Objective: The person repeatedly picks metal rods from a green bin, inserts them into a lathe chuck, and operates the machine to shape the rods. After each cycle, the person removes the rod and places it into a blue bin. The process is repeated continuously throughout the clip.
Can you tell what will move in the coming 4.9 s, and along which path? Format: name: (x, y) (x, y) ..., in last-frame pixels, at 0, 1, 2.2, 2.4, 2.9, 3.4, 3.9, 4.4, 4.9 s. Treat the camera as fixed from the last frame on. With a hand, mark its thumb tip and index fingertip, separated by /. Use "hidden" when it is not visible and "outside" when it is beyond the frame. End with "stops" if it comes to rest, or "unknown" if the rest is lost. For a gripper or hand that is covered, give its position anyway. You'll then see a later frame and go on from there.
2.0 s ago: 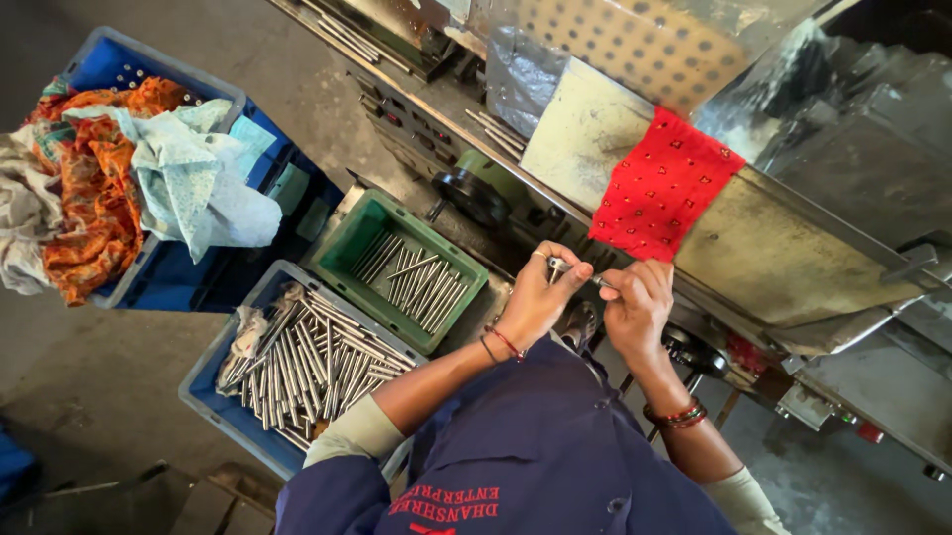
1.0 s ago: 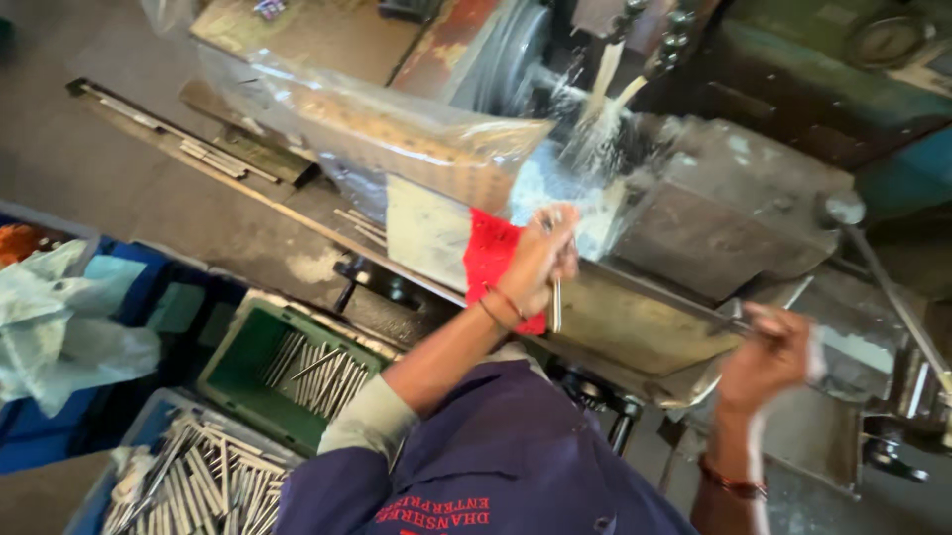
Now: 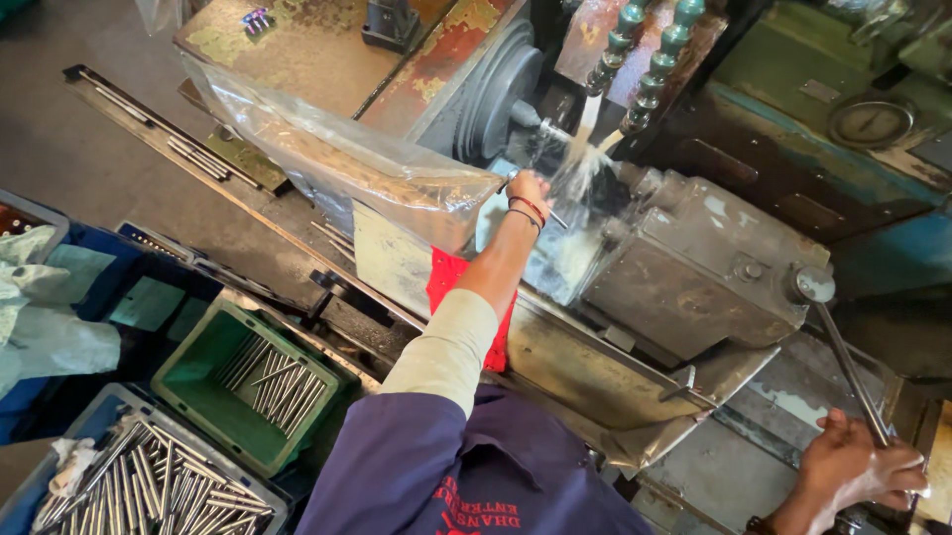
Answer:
steel rod: (547, 211) (553, 209) (567, 157) (557, 175) (566, 174) (563, 165) (569, 158) (578, 146) (580, 143)
steel rod: (573, 143) (573, 143) (583, 145) (565, 168) (562, 185) (557, 177) (562, 172) (569, 159) (571, 154)
metal lathe dog clamp: (513, 183) (521, 175) (533, 139) (528, 154) (545, 143) (541, 141) (539, 139) (544, 128) (547, 124)
metal lathe dog clamp: (544, 126) (544, 126) (546, 124) (540, 138) (535, 158) (526, 159) (524, 158) (529, 147) (529, 144)
tailstock lever: (848, 369) (850, 371) (845, 372) (812, 382) (833, 377) (828, 376) (826, 377) (835, 366) (838, 365)
left hand: (530, 161)/(534, 161) (536, 161)/(544, 156) (566, 113)/(562, 110) (562, 126)/(549, 126) (551, 130)/(557, 135) (548, 129)/(552, 132) (545, 126)/(547, 125) (551, 113)/(553, 113) (553, 110)/(556, 108)
right hand: (832, 416)/(835, 428) (830, 421)/(831, 434) (821, 410)/(809, 428) (792, 421)/(788, 443) (819, 400)/(810, 422) (818, 401)/(807, 420) (815, 409)/(805, 427) (815, 413)/(810, 434) (821, 415)/(816, 440)

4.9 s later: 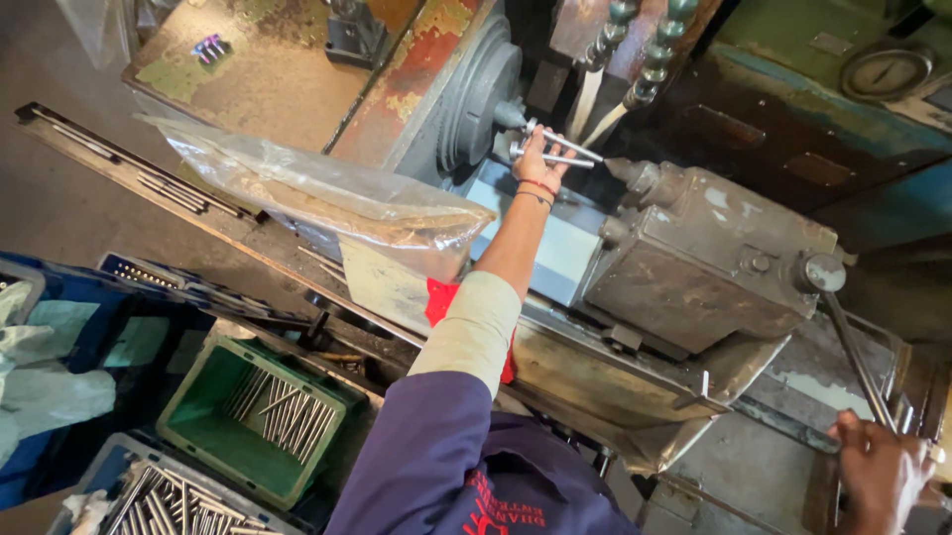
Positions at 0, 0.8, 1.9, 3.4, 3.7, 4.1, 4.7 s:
steel rod: (561, 159) (561, 158) (576, 211) (301, 454) (311, 436) (298, 425) (315, 461)
metal lathe dog clamp: (516, 150) (518, 148) (557, 154) (326, 439) (333, 435) (305, 425) (319, 403)
tailstock lever: (855, 357) (865, 355) (877, 384) hidden hidden hidden hidden
left hand: (538, 113)/(541, 111) (540, 111)/(544, 111) (581, 168)/(589, 143) (309, 456)/(296, 438) (316, 448)/(307, 429) (293, 427)/(291, 417) (304, 429)/(305, 411)
right hand: (840, 407)/(835, 430) (848, 409)/(846, 427) (682, 500)/(681, 486) (362, 426)/(356, 440) (363, 425)/(355, 443) (319, 427)/(328, 431) (321, 409)/(338, 401)

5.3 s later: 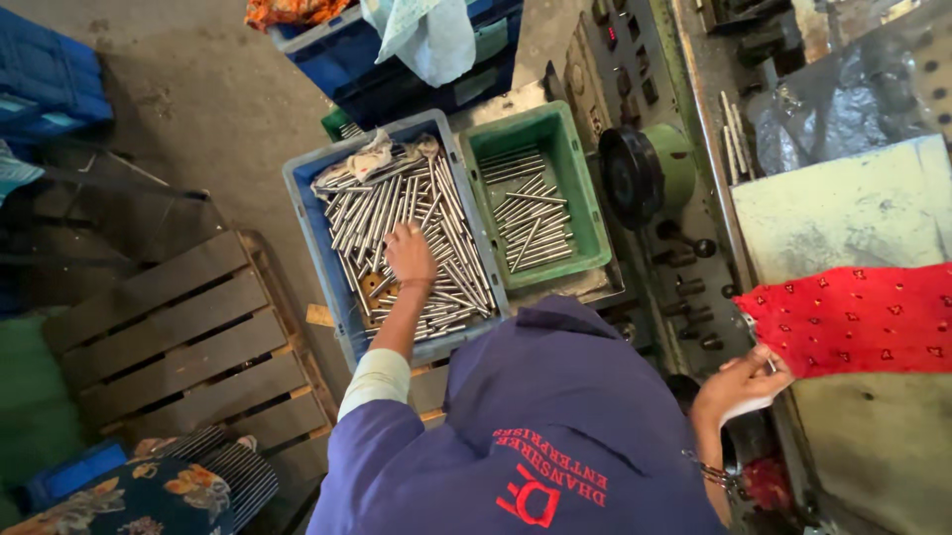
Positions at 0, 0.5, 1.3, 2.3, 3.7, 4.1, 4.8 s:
steel rod: hidden (410, 171) (756, 346) (798, 346) (712, 340) (713, 366) (778, 323)
metal lathe dog clamp: (756, 337) (762, 325) (842, 329) (830, 351) (797, 323) (796, 350) (811, 335)
left hand: (423, 231)/(419, 215) (421, 154)/(422, 159) (827, 322)/(853, 307) (800, 338)/(826, 323) (780, 315)/(789, 311) (789, 345)/(798, 342) (832, 343)/(809, 313)
right hand: (766, 344)/(763, 352) (773, 334)/(772, 340) (855, 371)/(860, 369) (868, 400)/(822, 369) (835, 363)/(836, 354) (811, 361)/(829, 373) (813, 375)/(857, 381)

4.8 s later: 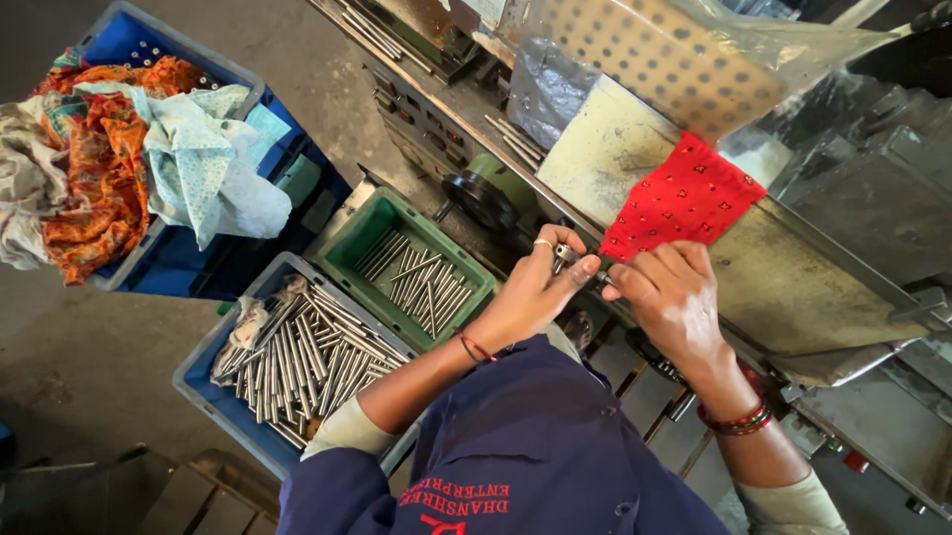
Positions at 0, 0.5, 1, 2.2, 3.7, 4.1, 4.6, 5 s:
steel rod: (559, 267) (570, 263) (656, 253) (775, 125) (780, 120) (784, 115) (792, 113) (835, 54)
metal lathe dog clamp: (580, 263) (594, 258) (679, 249) (743, 89) (743, 86) (754, 78) (770, 69) (800, 29)
left hand: (594, 260)/(576, 247) (616, 261)/(593, 249) (702, 252)/(678, 237) (776, 66)/(776, 64) (788, 58)/(784, 62) (792, 55)/(791, 56) (801, 50)/(797, 51) outside
right hand: (600, 289)/(619, 277) (616, 275)/(638, 270) (717, 259)/(716, 266) outside outside outside outside outside

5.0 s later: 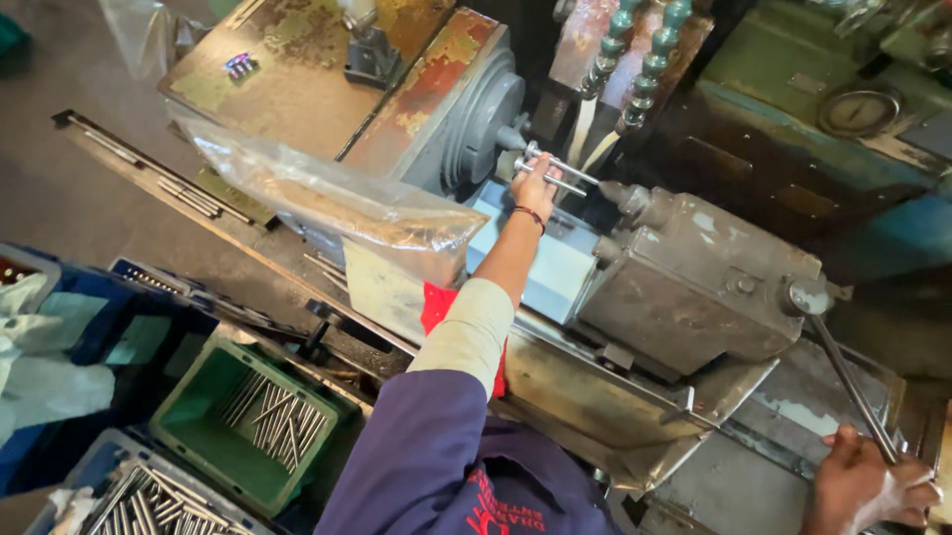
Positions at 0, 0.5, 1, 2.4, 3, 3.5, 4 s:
steel rod: (568, 169) (548, 199) (555, 196) (559, 182) (559, 181) (559, 182) (541, 170)
steel rod: (556, 181) (542, 197) (560, 180) (568, 166) stops
metal lathe dog clamp: (533, 150) (527, 160) (519, 177) (519, 165) (518, 165) (520, 165) (525, 160)
metal lathe dog clamp: (521, 165) (521, 176) (531, 159) (531, 148) stops
right hand: (839, 436)/(830, 450) (840, 435)/(832, 445) (844, 434)/(827, 441) (836, 433)/(827, 452) (832, 430)/(828, 449) (849, 434)/(842, 451) (721, 506)/(699, 492)

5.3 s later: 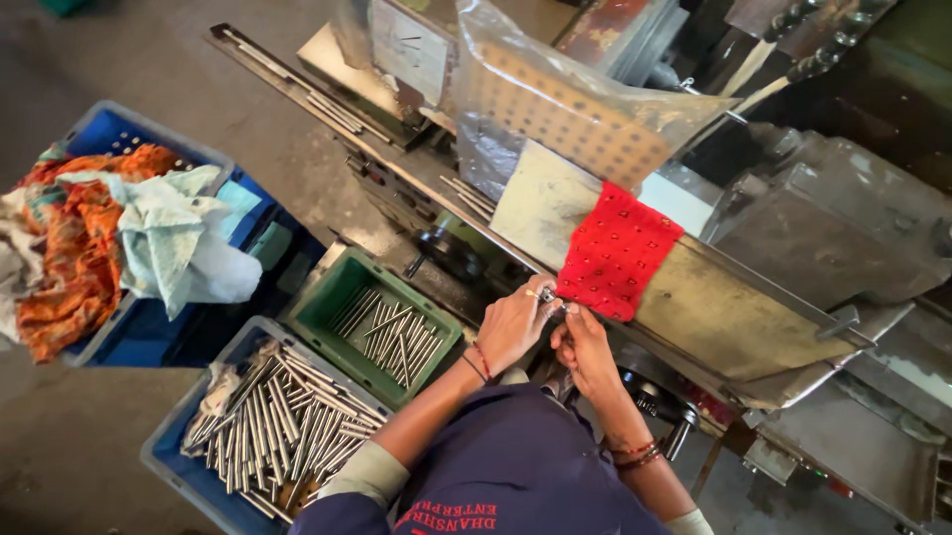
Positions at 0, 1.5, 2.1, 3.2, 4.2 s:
steel rod: (546, 299) (497, 298) hidden hidden hidden
steel rod: hidden hidden hidden (282, 425) (271, 366)
metal lathe dog clamp: (556, 300) (511, 292) (573, 311) (592, 331) (576, 302)
left hand: (556, 301)/(547, 281) (505, 299)/(494, 280) (309, 327)/(311, 317) (292, 405)/(288, 410) (280, 353)/(284, 340)
right hand: (575, 309)/(561, 314) (527, 293)/(536, 294) (586, 316)/(590, 322) (603, 333)/(606, 337) (588, 305)/(593, 305)

